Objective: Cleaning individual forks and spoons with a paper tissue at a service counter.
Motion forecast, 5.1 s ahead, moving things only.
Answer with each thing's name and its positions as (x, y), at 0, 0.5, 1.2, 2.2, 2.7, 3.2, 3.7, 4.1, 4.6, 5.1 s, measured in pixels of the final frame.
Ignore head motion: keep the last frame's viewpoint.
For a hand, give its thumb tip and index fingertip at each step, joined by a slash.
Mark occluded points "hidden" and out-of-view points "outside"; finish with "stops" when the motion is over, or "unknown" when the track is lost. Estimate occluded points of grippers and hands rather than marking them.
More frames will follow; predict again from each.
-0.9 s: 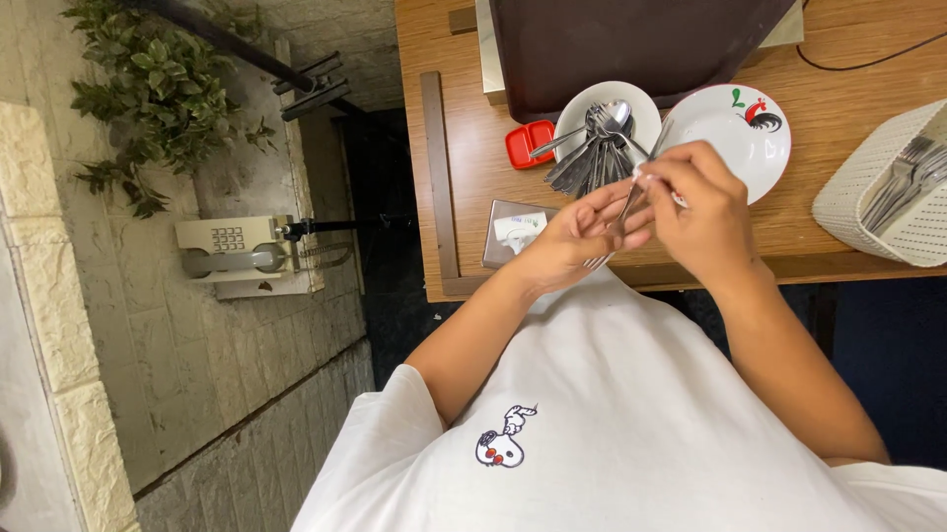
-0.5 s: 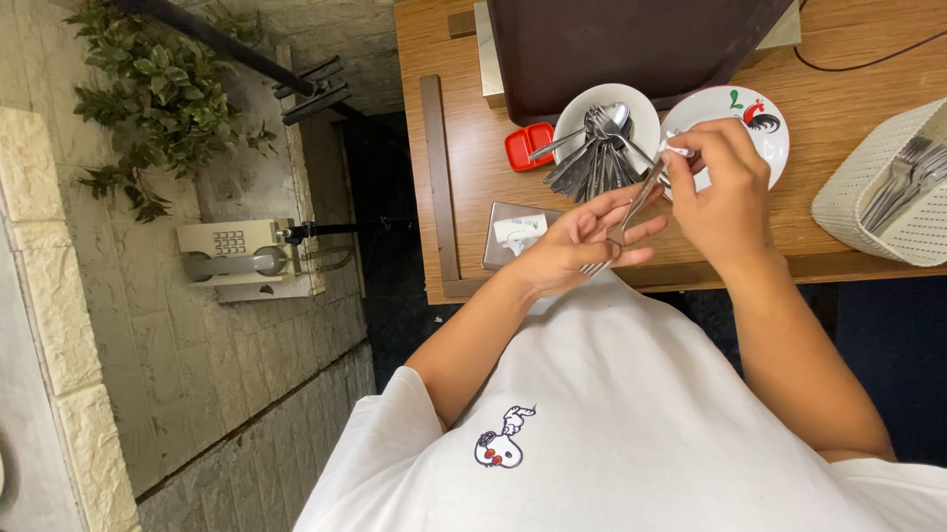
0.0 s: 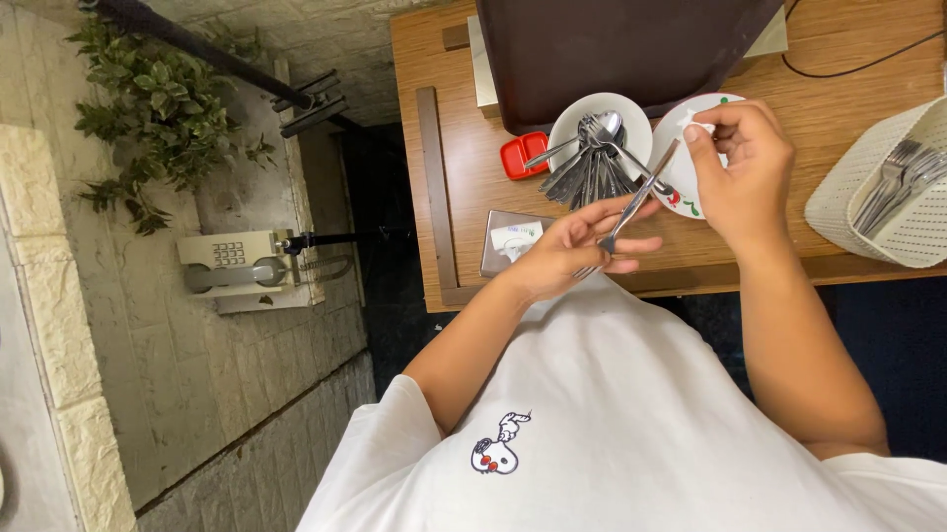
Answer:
metal fork: (635, 204) (642, 203) (637, 191) (638, 192) (638, 203) (644, 201) (715, 202) (857, 242) outside (882, 188)
crumpled white tissue: (691, 129) (663, 180) (672, 168) (651, 183) (671, 171) (660, 196) (723, 206) outside outside (904, 214)
left hand: (602, 264)/(641, 195) (599, 240)/(646, 216) (615, 246)/(648, 204) (610, 243)/(641, 185) (616, 246)/(647, 187) (636, 236)/(651, 196) (695, 240)/(712, 205) (850, 254)/(849, 248) outside (927, 169)/(931, 154)
right hand: (693, 132)/(698, 128) (676, 179)/(678, 170) (674, 170)/(685, 162) (651, 191)/(662, 180) (664, 174)/(669, 160) (651, 196)/(656, 184) (714, 212)/(720, 196) (939, 204)/outside outside (892, 202)/(877, 205)

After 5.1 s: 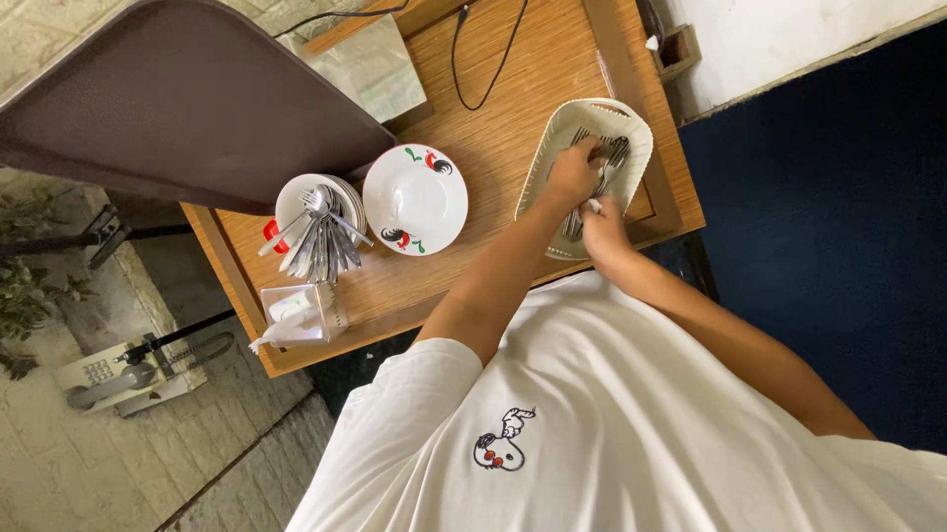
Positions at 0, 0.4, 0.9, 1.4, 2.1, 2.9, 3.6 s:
crumpled white tissue: (595, 205) (583, 189) (373, 236) (341, 237) (236, 297) (230, 307) (224, 306)
metal fork: (342, 222) (346, 222) (351, 222) (352, 209) (326, 285) (307, 307) (310, 306)
left hand: (604, 160)/(603, 146) (575, 171)/(583, 146) (355, 259)/(354, 247) (328, 244)/(331, 231) (266, 285)/(275, 254) (269, 313)/(278, 272) (274, 309)/(281, 268)
right hand: (579, 199)/(576, 201) (575, 187)/(578, 185) (359, 241)/(369, 237) (331, 239)/(347, 248) (240, 295)/(222, 290) (235, 312)/(224, 298) (233, 306)/(224, 300)

